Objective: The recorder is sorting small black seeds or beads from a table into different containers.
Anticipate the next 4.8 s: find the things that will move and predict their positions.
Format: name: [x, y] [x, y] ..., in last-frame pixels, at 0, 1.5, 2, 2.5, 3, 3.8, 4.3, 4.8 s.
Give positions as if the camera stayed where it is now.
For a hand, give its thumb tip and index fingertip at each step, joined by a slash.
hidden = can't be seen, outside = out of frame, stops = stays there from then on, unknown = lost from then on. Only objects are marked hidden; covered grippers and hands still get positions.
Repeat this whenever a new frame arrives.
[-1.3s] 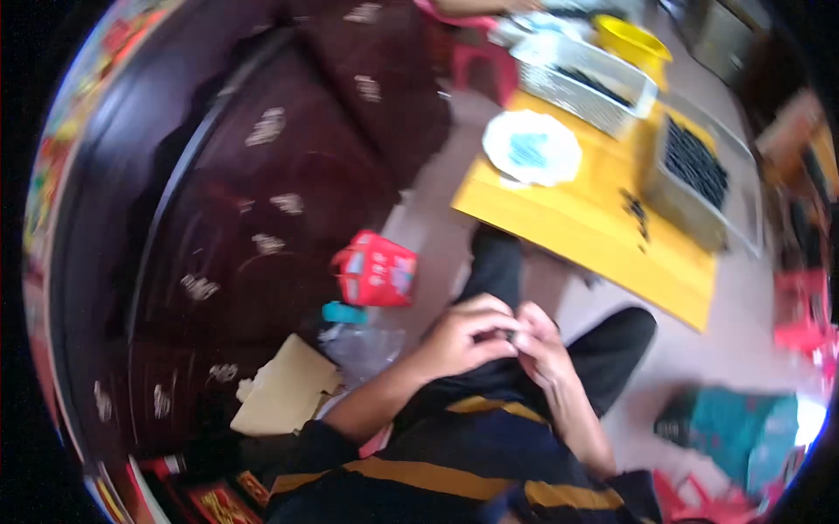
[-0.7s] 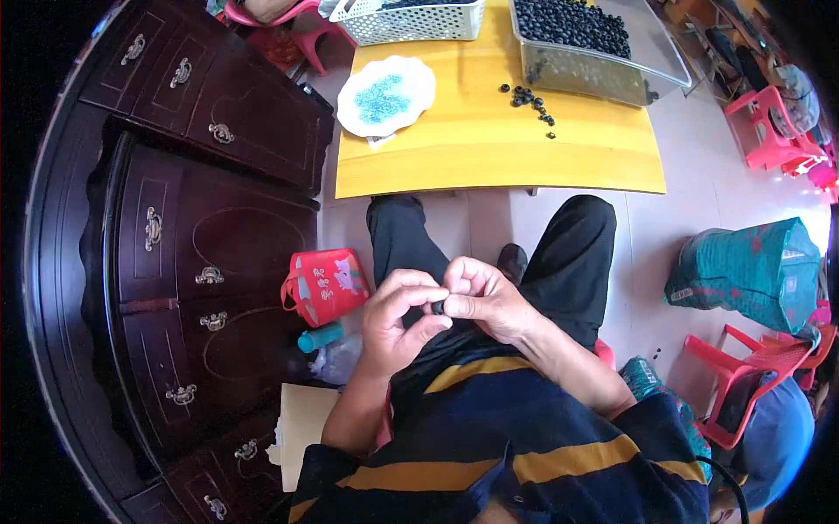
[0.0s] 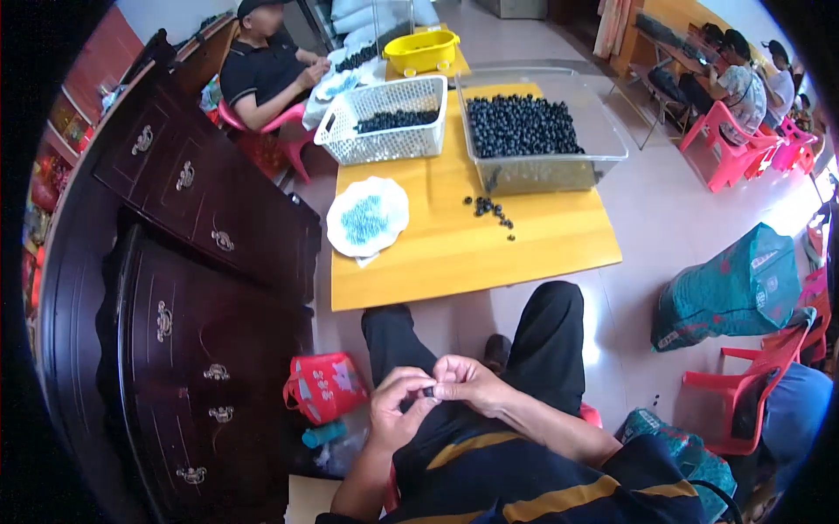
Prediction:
small black bead: [429, 390] [431, 315] hidden hidden hidden hidden hidden hidden
left hand: [435, 396]/[431, 385] [423, 323]/[438, 308] [373, 144]/[371, 143] [366, 206]/[351, 201] [382, 209]/[369, 205] [379, 208]/[368, 209] [383, 205]/[371, 211] [415, 193]/[400, 200]
right hand: [438, 389]/[439, 383] [448, 361]/[451, 359] [465, 358]/[470, 360] [471, 355]/[476, 357] [469, 358]/[470, 360] [485, 253]/[498, 226] [478, 230]/[497, 198] [482, 237]/[494, 205]

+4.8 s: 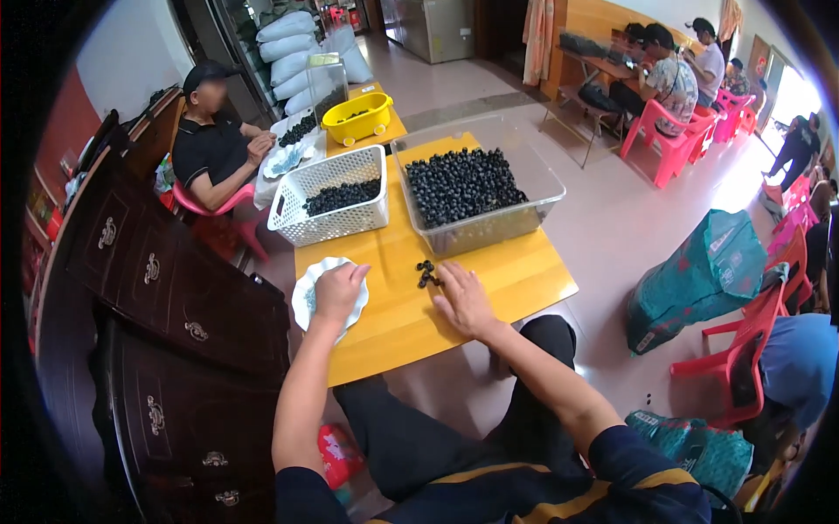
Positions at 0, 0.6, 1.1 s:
left hand: [368, 269]/[356, 278] [452, 274]/[434, 281] [433, 271]/[425, 274]
right hand: [439, 300]/[445, 267] [490, 258]/[485, 249] [453, 312]/[459, 284]

